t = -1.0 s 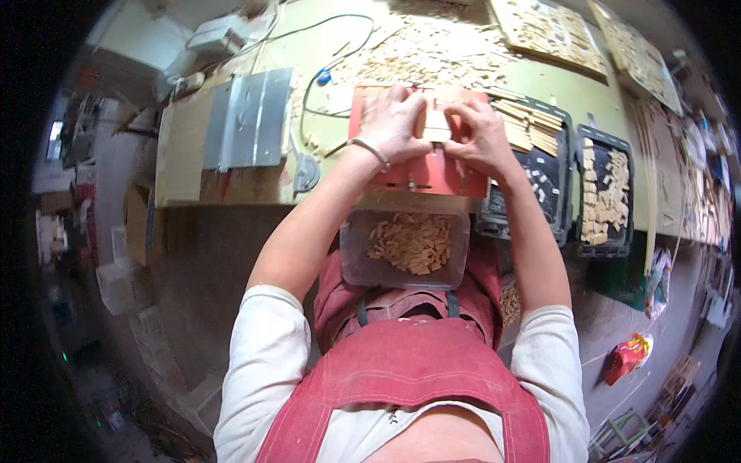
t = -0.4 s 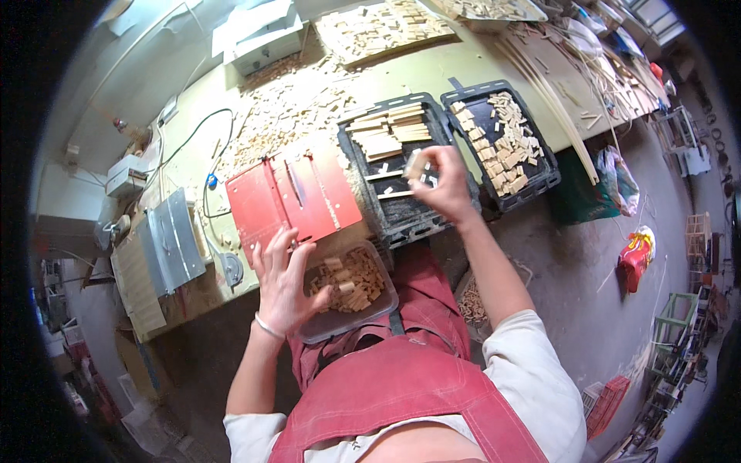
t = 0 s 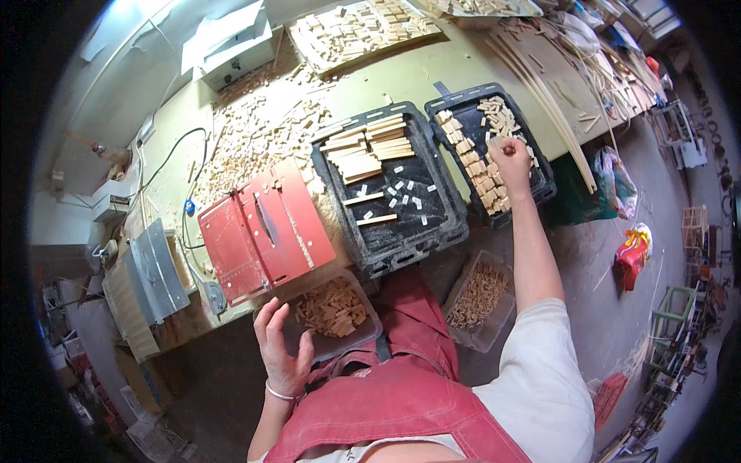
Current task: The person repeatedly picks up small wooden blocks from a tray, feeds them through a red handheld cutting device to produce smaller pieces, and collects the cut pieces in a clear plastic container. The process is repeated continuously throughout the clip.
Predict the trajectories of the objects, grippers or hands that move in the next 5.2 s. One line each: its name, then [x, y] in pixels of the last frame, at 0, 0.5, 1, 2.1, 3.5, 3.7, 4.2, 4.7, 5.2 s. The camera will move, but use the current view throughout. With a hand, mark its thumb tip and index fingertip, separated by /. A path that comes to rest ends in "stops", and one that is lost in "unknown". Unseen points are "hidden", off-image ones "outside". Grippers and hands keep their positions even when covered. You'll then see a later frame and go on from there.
stack of short wooden blocks: [494, 148] [478, 115] [456, 114] stops
bunch of wooden slats: [394, 149] [394, 149] [394, 149] [406, 159] [293, 257] [292, 255] [283, 239] [277, 216] [291, 241]
left hand: [302, 336]/[286, 308] [308, 339]/[294, 313] [315, 341]/[301, 316] [308, 344]/[293, 320] [286, 267]/[274, 251] [284, 268]/[274, 253] [280, 253]/[266, 233] [275, 235]/[259, 213] [296, 285]/[277, 257]
right hand: [487, 149]/[498, 143] [471, 118]/[484, 115] [450, 113]/[458, 108] [416, 171]/[418, 152] [305, 229]/[298, 202] [319, 251]/[308, 223] [308, 237]/[304, 220] [301, 216]/[295, 197] [313, 235]/[308, 219]

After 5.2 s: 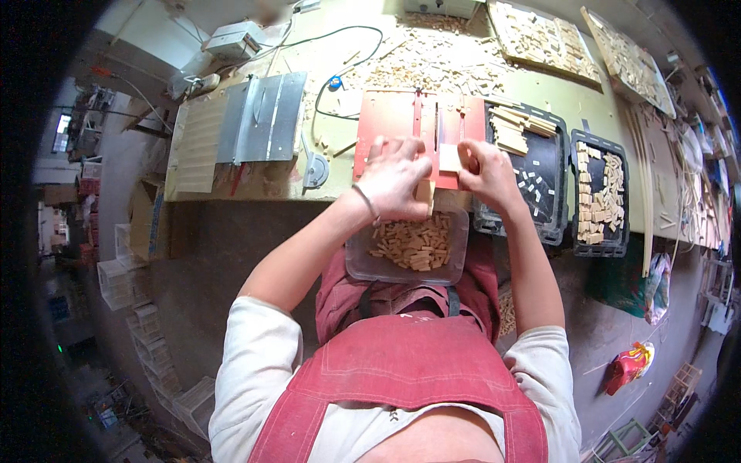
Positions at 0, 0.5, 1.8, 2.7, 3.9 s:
bunch of wooden slats: [448, 159] [434, 169] [534, 163] [595, 164] [595, 164]
bunch of wooden slats: [541, 126] [541, 126] [541, 126] [541, 126] [435, 166]
left hand: [422, 198]/[420, 165] [421, 178]/[420, 151] [416, 233]/[430, 199] [424, 273]/[433, 252] [394, 219]/[399, 202]
right hand: [460, 167]/[462, 153] [444, 181]/[447, 163] [529, 169]/[540, 163] [539, 157]/[542, 142] [451, 181]/[453, 153]

